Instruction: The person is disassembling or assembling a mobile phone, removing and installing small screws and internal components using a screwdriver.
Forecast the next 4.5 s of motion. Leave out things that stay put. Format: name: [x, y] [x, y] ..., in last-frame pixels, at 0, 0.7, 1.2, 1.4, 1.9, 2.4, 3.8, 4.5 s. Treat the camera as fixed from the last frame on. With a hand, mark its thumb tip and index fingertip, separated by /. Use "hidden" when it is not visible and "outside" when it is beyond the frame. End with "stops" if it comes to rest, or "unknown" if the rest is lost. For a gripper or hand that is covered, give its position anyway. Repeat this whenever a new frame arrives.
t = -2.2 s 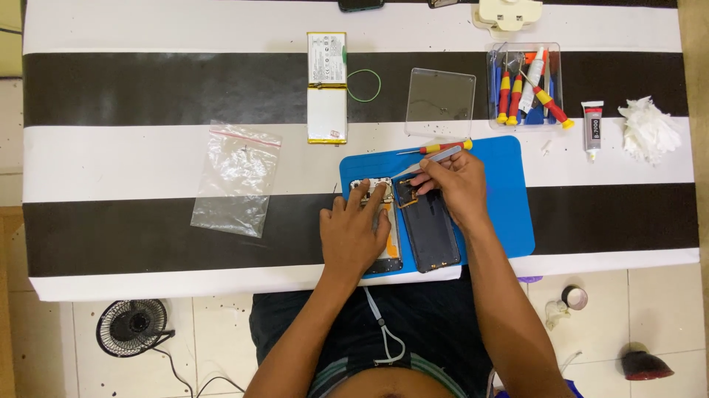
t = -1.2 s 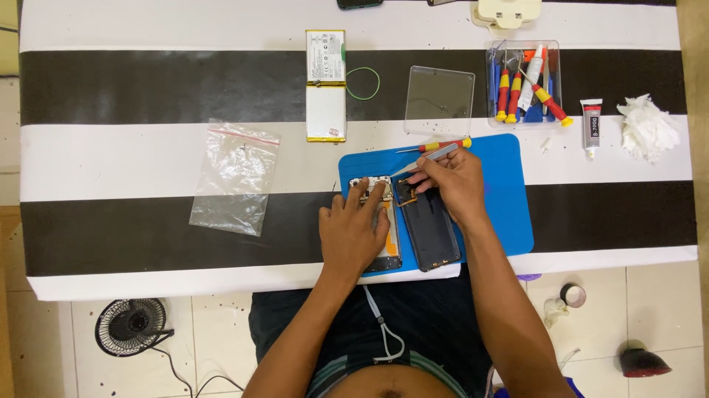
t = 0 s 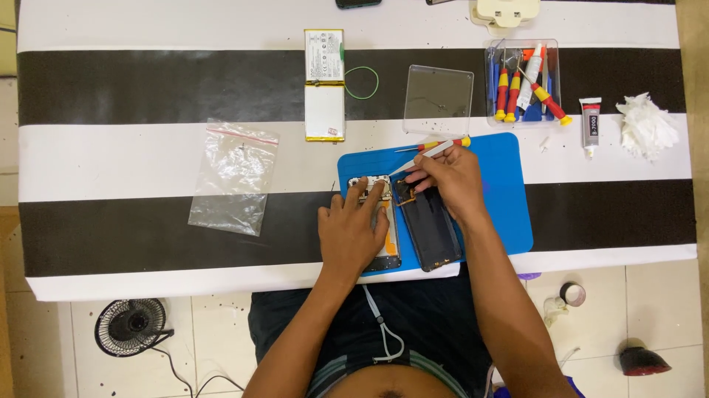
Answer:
metal tweezers: [423, 158] [422, 156] [421, 157] [422, 157] [438, 155] [429, 170] [417, 208] [417, 208]
right hand: [416, 157]/[415, 157] [415, 154]/[416, 156] [416, 152]/[422, 154] [414, 153]/[419, 154] [435, 157]/[435, 151] [424, 166]/[424, 162] [403, 197]/[402, 198] [400, 198]/[400, 202]

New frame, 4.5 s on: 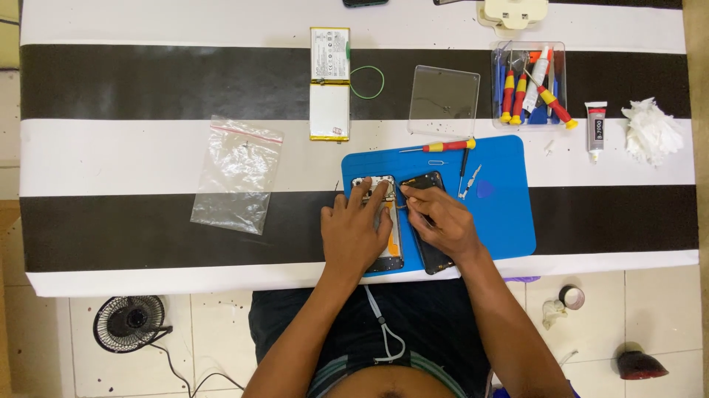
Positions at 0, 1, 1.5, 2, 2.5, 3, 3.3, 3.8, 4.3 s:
metal tweezers: [421, 210] [455, 189] [499, 192] [517, 182] hidden hidden hidden [508, 177] [508, 177]
red and yellow screwdriver: [443, 146] [443, 146] [443, 146] [443, 146] [443, 146] [442, 149] [454, 147] [430, 155] [421, 165]
right hand: [403, 199]/[404, 203] [439, 181]/[446, 183] [493, 189]/[499, 191] [517, 181]/[542, 162] [467, 155]/[476, 129] [458, 149]/[455, 143] [459, 154]/[462, 142] [425, 157]/[453, 132] [415, 165]/[436, 146]

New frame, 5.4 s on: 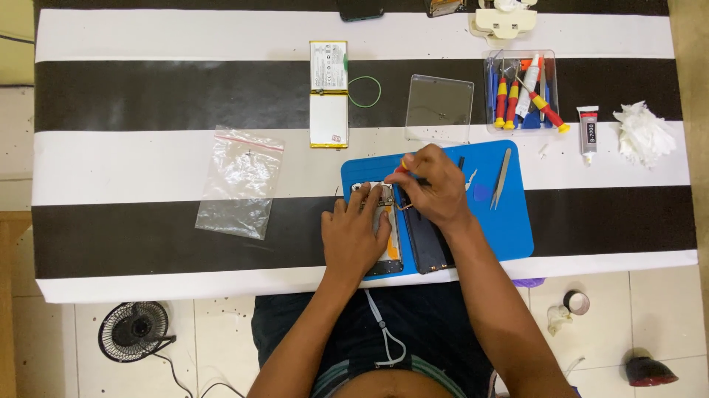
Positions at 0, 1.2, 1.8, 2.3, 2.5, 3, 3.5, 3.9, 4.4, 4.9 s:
red and yellow screwdriver: [401, 169] [404, 164] [398, 167] [399, 166] [402, 166] [464, 172] [507, 204] [511, 198] [414, 236] [348, 199]
left hand: [384, 213]/[379, 189] [385, 213]/[380, 189] [384, 212]/[378, 187] [387, 220]/[375, 194] [387, 220]/[375, 194] [385, 221]/[375, 197] [357, 222]/[353, 201] [362, 221]/[358, 201] [408, 257]/[405, 227] [355, 216]/[346, 190]
right hand: [394, 175]/[402, 159] [401, 164]/[403, 158] [391, 173]/[396, 156] [391, 168]/[398, 156] [394, 170]/[401, 155] [464, 169]/[497, 157] [513, 198]/[544, 193] [519, 191]/[549, 186] [410, 239]/[439, 219] [511, 177]/[517, 175]

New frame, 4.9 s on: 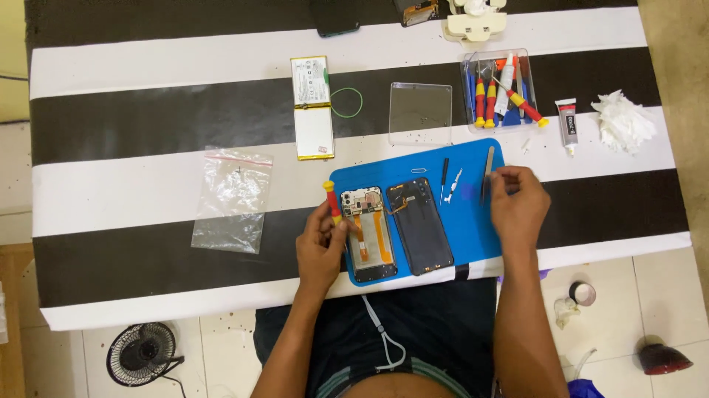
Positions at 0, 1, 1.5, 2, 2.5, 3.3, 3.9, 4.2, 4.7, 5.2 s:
metal tweezers: [487, 175] [498, 159] [493, 161] [487, 162] [498, 131] [472, 112] stops
red and yellow screwdriver: [335, 208] [302, 173] [303, 147] [281, 117] [290, 112] stops
left hand: [342, 224]/[332, 199] [307, 185]/[300, 168] [310, 159]/[303, 142] [287, 128]/[284, 116] [295, 127]/[292, 114] stops
right hand: [494, 174]/[498, 171] [497, 153]/[496, 152] [488, 156]/[493, 156] [476, 162]/[491, 150] [482, 139]/[491, 132] [466, 107]/[465, 111] stops

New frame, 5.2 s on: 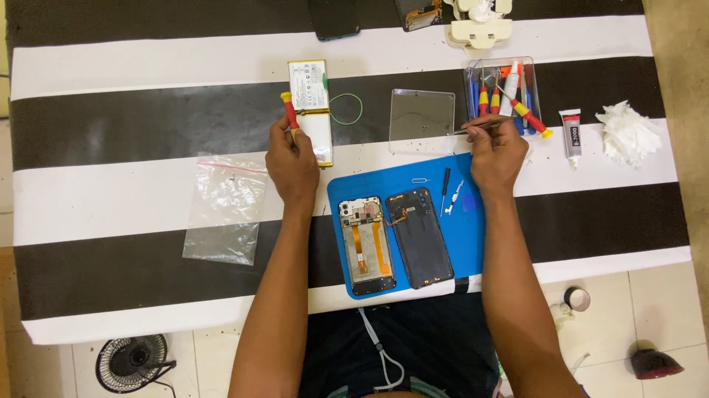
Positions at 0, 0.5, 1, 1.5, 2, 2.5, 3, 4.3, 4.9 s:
metal tweezers: [480, 127] [472, 152] [383, 183] [376, 185] [372, 186] [370, 187] stops
right hand: [475, 119]/[473, 124] [451, 146]/[453, 152] [369, 186]/[370, 184] [363, 190]/[364, 187] [354, 193]/[356, 189] [355, 194]/[359, 189] [356, 194]/[358, 187] [359, 196]/[360, 192] [359, 196]/[360, 193]

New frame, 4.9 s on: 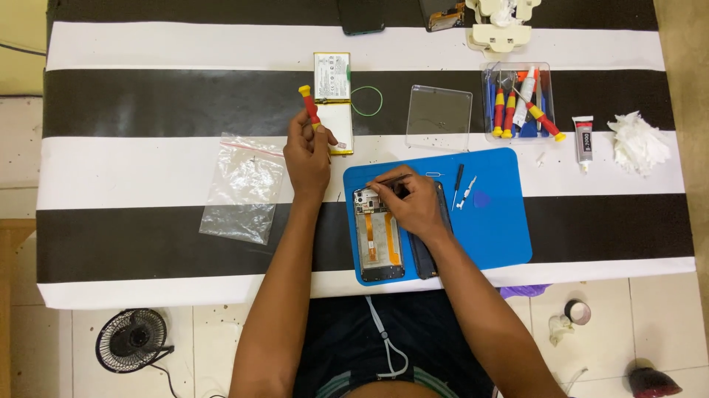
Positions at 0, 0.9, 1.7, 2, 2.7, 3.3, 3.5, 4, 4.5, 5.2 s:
red and yellow screwdriver: [312, 111] [320, 178] [319, 178] [320, 178] [320, 179] [318, 180] [318, 180] [321, 179] [333, 184] [349, 184]
left hand: [319, 127]/[315, 109] [328, 182]/[326, 175] [329, 181]/[327, 176] [329, 181]/[327, 176] [331, 182]/[328, 177] [329, 184]/[327, 179] [330, 183]/[328, 178] [330, 180]/[328, 178] [335, 181]/[338, 178] [346, 186]/[358, 182]
right hand: [375, 183]/[376, 180] [378, 181]/[378, 179] [376, 180]/[376, 178] [376, 180]/[376, 179] [377, 181]/[378, 179] [376, 182]/[377, 179] [376, 182]/[377, 179] [376, 182]/[377, 179] [384, 173]/[384, 169] [401, 168]/[397, 162]

